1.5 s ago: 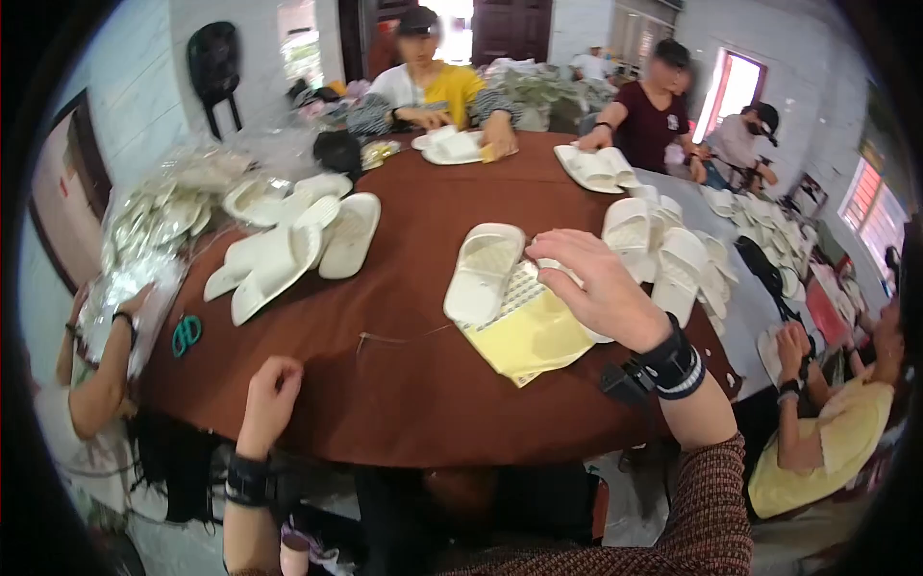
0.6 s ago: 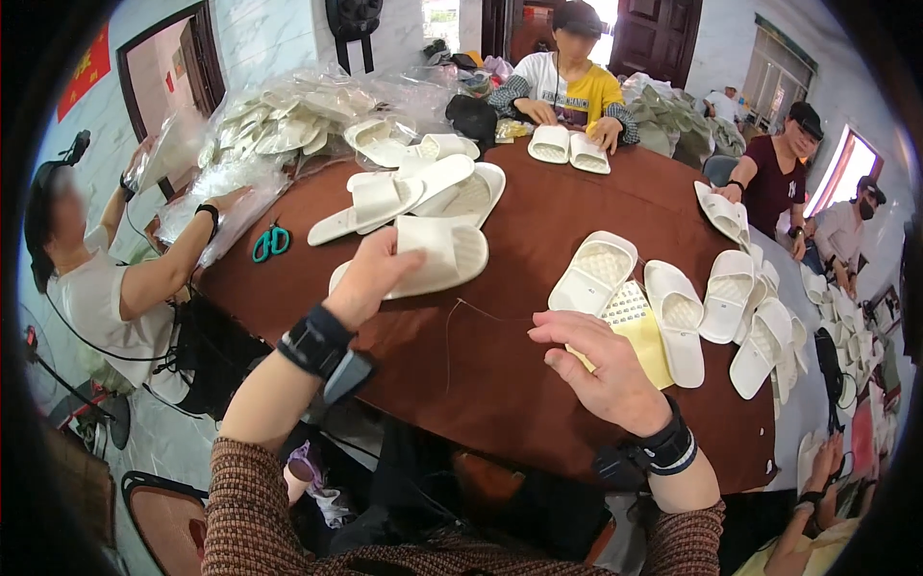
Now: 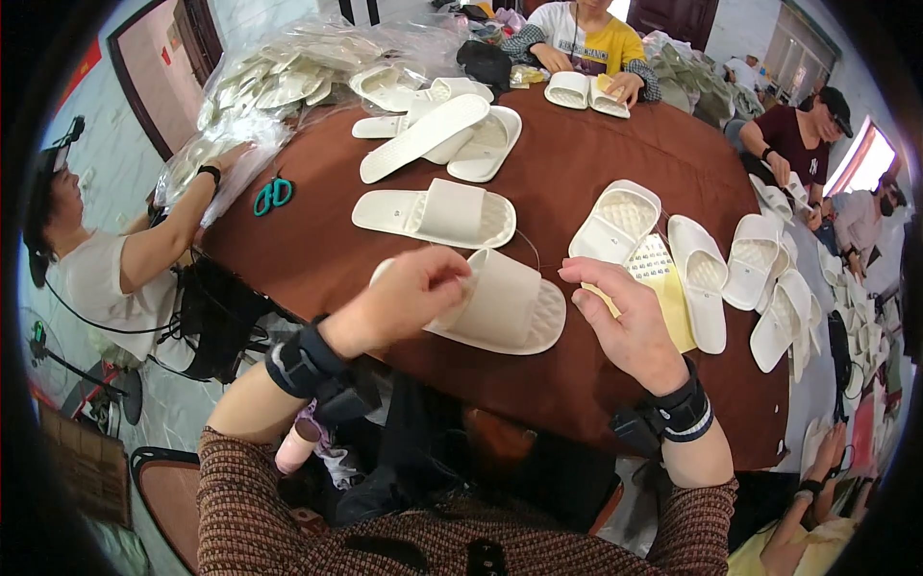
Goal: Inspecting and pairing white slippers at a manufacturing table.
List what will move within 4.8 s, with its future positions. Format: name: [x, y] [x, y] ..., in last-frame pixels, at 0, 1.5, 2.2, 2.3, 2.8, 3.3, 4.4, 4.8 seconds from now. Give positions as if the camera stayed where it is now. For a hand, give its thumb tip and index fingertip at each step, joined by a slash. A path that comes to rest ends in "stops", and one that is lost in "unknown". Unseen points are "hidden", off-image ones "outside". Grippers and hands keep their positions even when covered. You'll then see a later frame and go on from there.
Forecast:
white slipper, size 45: [476, 304] [506, 361] [507, 351] [505, 352] [511, 345] stops
white slipper, size 45: [434, 215] [443, 332] [432, 324] [429, 325] [440, 312] stops
left hand: [461, 294]/[471, 280] [431, 337]/[442, 311] [429, 404]/[432, 363] [430, 403]/[431, 363] [453, 364]/[456, 351] [485, 362]/[486, 356] [492, 357]/[491, 351] [518, 361]/[515, 357]
right hand: [583, 295]/[571, 271] [549, 277]/[547, 258] [543, 277]/[542, 243] [531, 298]/[528, 256] [541, 293]/[534, 256] stops

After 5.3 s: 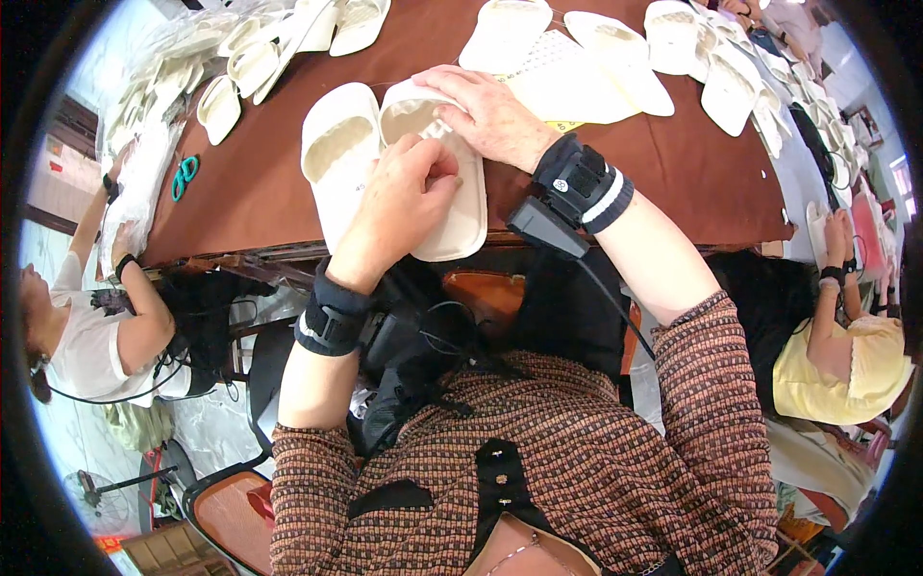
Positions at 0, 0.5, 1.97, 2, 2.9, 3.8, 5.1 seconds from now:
white slipper, size 45: [438, 170] [436, 168] [415, 170] [413, 172] [461, 115] [759, 101] [748, 89]
white slipper, size 45: [342, 158] [342, 158] [357, 170] [358, 169] [387, 152] [711, 76] [702, 33]
left hand: [449, 177]/[444, 172] [444, 178]/[445, 173] [318, 174]/[313, 174] [318, 166]/[313, 167] [309, 145]/[318, 150] [305, 155]/[311, 165] [294, 167]/[297, 181]
right hand: [442, 105]/[420, 79] [440, 108]/[421, 81] [417, 119]/[395, 93] [411, 125]/[391, 102] [406, 115]/[421, 112] [693, 82]/[688, 64] [700, 85]/[680, 53]

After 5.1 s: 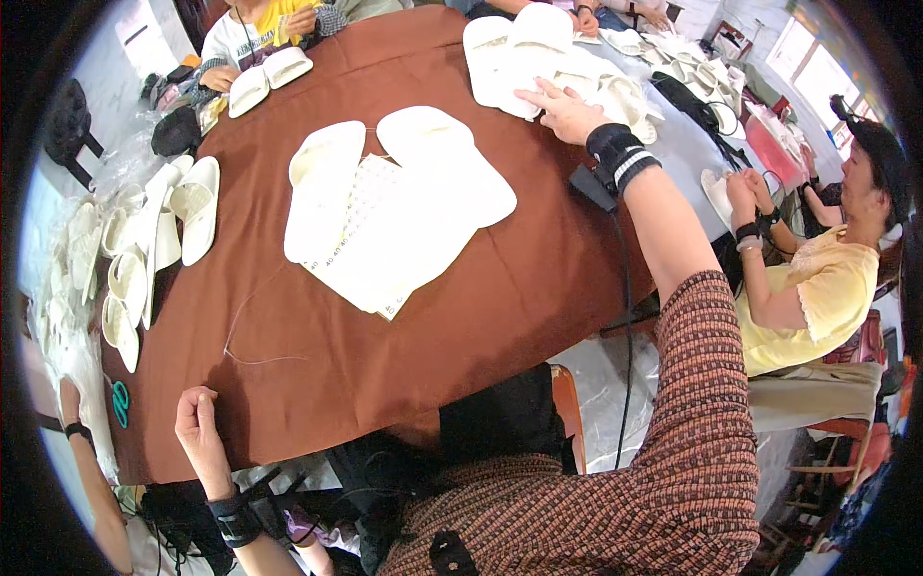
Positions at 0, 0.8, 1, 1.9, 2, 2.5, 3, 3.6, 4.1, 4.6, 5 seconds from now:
white slipper, size 45: [532, 62] [554, 87] stops
left hand: [202, 393]/[210, 402] [349, 420]/[332, 381] [406, 449]/[359, 374] [426, 431]/[395, 388] [427, 430]/[395, 390] [375, 425]/[362, 384] [148, 317]/[157, 320] [159, 302]/[171, 299] [175, 275]/[178, 273] [200, 282]/[190, 278] [175, 292]/[158, 282]
right hand: [547, 122]/[515, 96] [261, 95]/[259, 73] [178, 265]/[158, 239] [216, 272]/[173, 257] [219, 283]/[173, 272] [241, 242]/[223, 221] [293, 478]/[266, 460] [303, 477]/[267, 472] [315, 476]/[267, 428] [301, 466]/[245, 412] [271, 248]/[238, 230]

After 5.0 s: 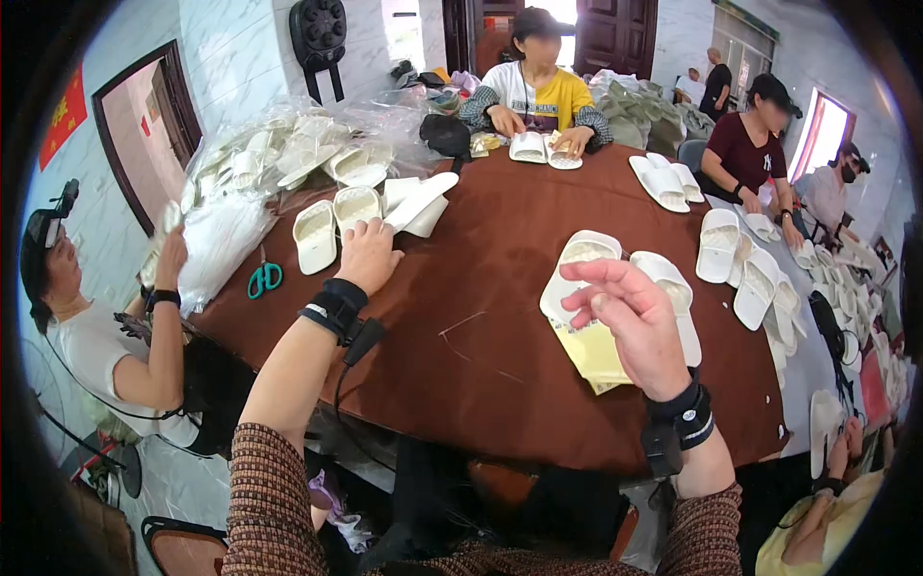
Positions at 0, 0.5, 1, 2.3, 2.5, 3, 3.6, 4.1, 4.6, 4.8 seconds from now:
white slipper, size 38: [420, 202] [415, 194] [388, 162] [497, 272] [507, 302] [551, 318] [531, 329] [540, 330] [542, 287] [542, 290]
white slipper, size 45: [424, 216] [424, 216] [442, 196] [549, 355] [537, 381] [540, 368] [540, 368] [540, 368] [511, 336] [473, 332]
left hand: [398, 255]/[389, 236] [390, 227]/[381, 225] [369, 180]/[365, 188] [468, 267]/[485, 276] [478, 291]/[504, 302] [517, 347]/[526, 350] [465, 340]/[467, 315] [469, 334]/[466, 311] [448, 315]/[454, 285] [420, 306]/[430, 271]
right hand: [594, 301]/[576, 273] [600, 312]/[585, 295] [592, 316]/[577, 299] [544, 344]/[544, 291] [542, 345]/[529, 311] [572, 315]/[569, 286] [548, 328]/[547, 308] [520, 392]/[524, 319] [559, 365]/[535, 312] [589, 336]/[573, 287]

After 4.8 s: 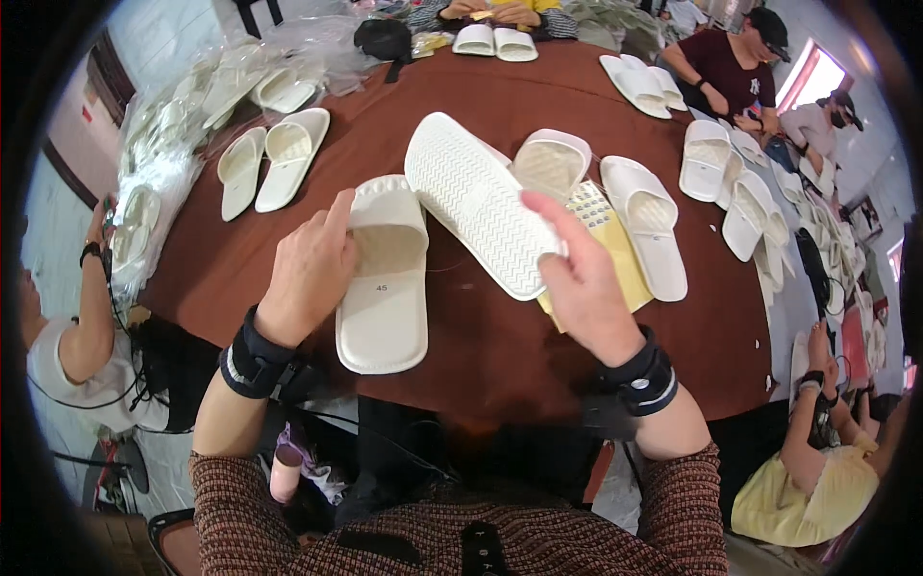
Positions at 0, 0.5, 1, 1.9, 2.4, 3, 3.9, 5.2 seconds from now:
white slipper, size 38: [483, 204] [439, 235] [437, 235] [454, 259] [443, 272] [440, 269] [443, 270] hidden
white slipper, size 45: [382, 274] [344, 277] [340, 277] [341, 278] [343, 278] [345, 277] [353, 275] [353, 274]
left hand: [340, 236]/[349, 193] [315, 265]/[315, 230] [339, 316]/[323, 276] [344, 316]/[329, 283] [341, 316]/[329, 282] [337, 318]/[340, 290] [350, 294]/[347, 286] [350, 294]/[345, 286]
right hand: [547, 261]/[525, 199] [504, 286]/[491, 242] [455, 351]/[442, 265] [507, 312]/[494, 241] [501, 305]/[486, 266] [435, 309]/[410, 292] [446, 329]/[418, 309] unknown

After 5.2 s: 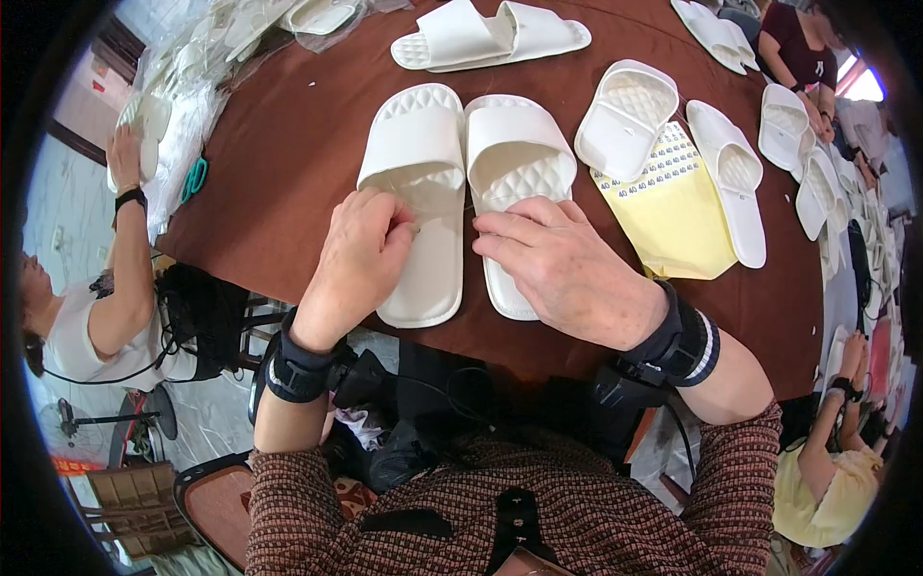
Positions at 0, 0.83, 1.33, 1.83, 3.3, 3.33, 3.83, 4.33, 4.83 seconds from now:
white slipper, size 38: hidden [519, 207] [520, 207] [520, 204] [522, 204] [524, 202] [520, 199] [514, 192] [683, 173]
white slipper, size 45: [414, 204] [415, 207] [416, 206] [416, 203] [416, 202] [419, 202] [430, 205] [426, 201] [564, 147]
left hand: [406, 228]/[400, 218] [384, 250]/[382, 245] [385, 251]/[384, 244] [393, 250]/[385, 241] [375, 210]/[363, 177] [375, 211]/[364, 177] [351, 203]/[363, 192] [354, 212]/[362, 213] [342, 205]/[352, 207]

